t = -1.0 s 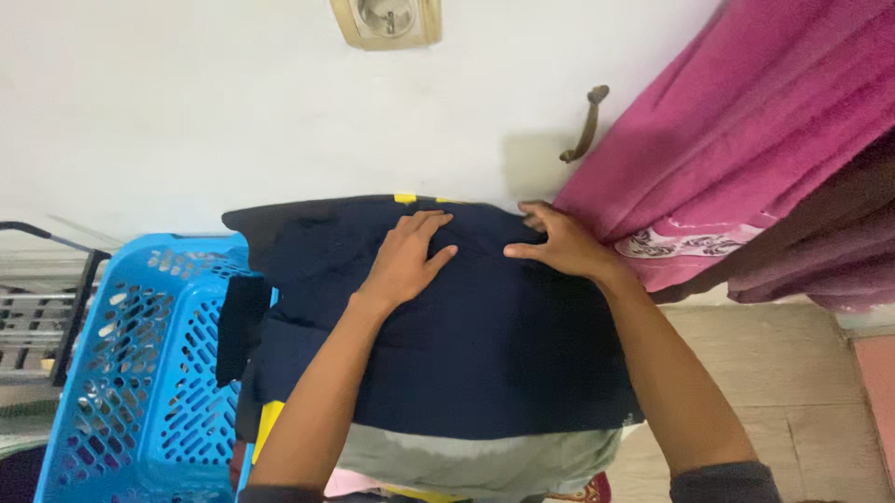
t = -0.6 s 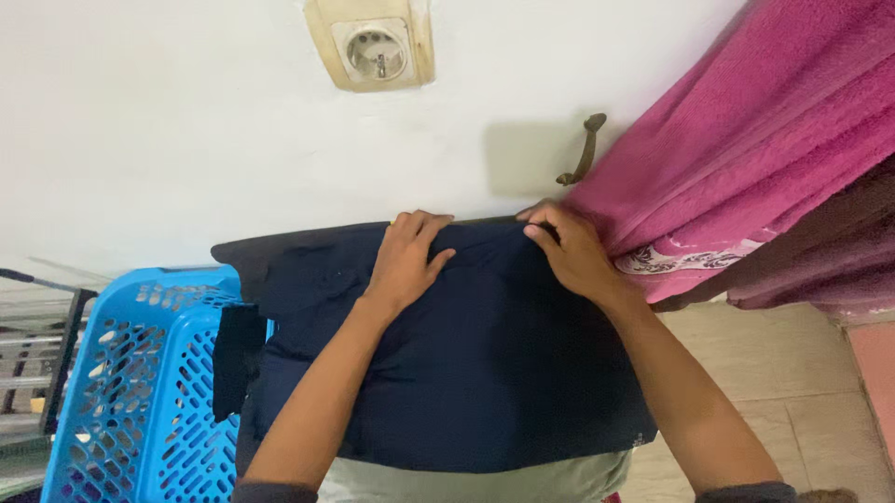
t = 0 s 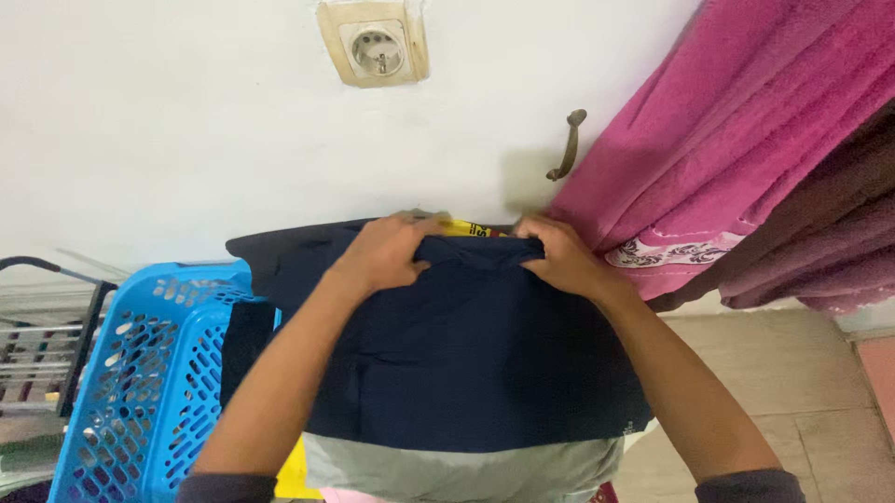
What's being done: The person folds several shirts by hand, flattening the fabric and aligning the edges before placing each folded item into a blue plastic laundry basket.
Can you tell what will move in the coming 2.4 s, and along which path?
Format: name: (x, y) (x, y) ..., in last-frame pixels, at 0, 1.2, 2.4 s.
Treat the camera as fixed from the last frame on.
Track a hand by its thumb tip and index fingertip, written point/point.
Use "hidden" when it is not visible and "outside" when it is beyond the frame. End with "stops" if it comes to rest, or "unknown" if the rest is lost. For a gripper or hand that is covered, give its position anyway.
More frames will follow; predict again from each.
navy blue garment: (468, 347) (464, 331) (472, 321)
left hand: (431, 259)/(443, 212) (318, 373)/(289, 368) (298, 402)/(276, 370)
right hand: (513, 261)/(520, 242) (661, 345)/(664, 351) (655, 376)/(650, 381)

